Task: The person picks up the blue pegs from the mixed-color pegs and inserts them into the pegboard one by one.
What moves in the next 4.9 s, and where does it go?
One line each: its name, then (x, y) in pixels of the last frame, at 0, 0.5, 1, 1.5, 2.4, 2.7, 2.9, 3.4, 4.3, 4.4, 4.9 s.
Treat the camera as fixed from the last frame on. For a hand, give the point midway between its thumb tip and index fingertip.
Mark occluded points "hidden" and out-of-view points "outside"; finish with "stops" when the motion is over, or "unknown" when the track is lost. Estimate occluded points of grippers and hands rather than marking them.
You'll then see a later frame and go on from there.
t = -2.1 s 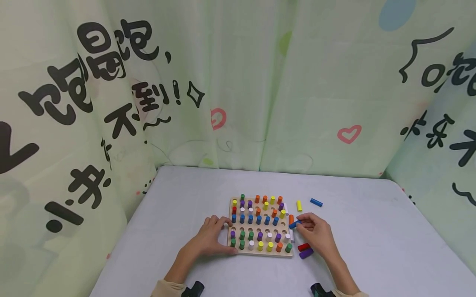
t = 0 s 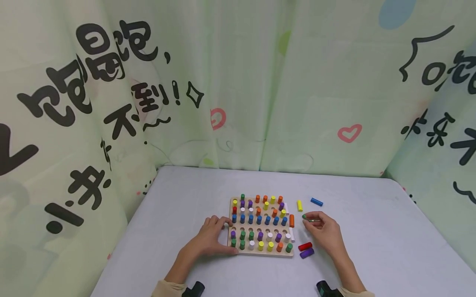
right hand: (309, 218) (322, 217) (326, 215) (327, 210) (327, 205) stops

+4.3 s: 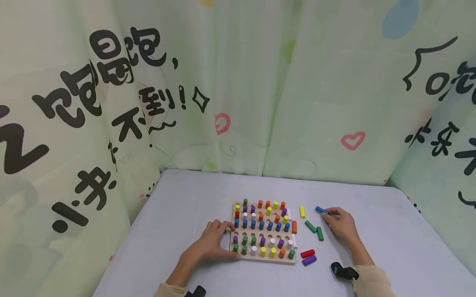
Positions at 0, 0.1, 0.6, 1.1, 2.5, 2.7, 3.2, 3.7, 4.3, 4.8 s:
blue wooden peg: (322, 210) (322, 211) (323, 210) (316, 207) (290, 201) (286, 201) (276, 202) (269, 204) (254, 213) (243, 226)
right hand: (329, 212) (330, 212) (329, 212) (323, 209) (297, 202) (294, 203) (283, 204) (276, 206) (262, 214) (253, 224)

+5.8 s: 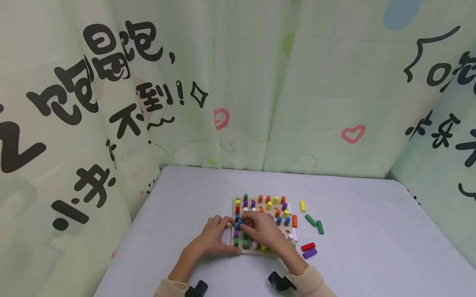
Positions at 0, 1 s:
right hand: (246, 222) (254, 215)

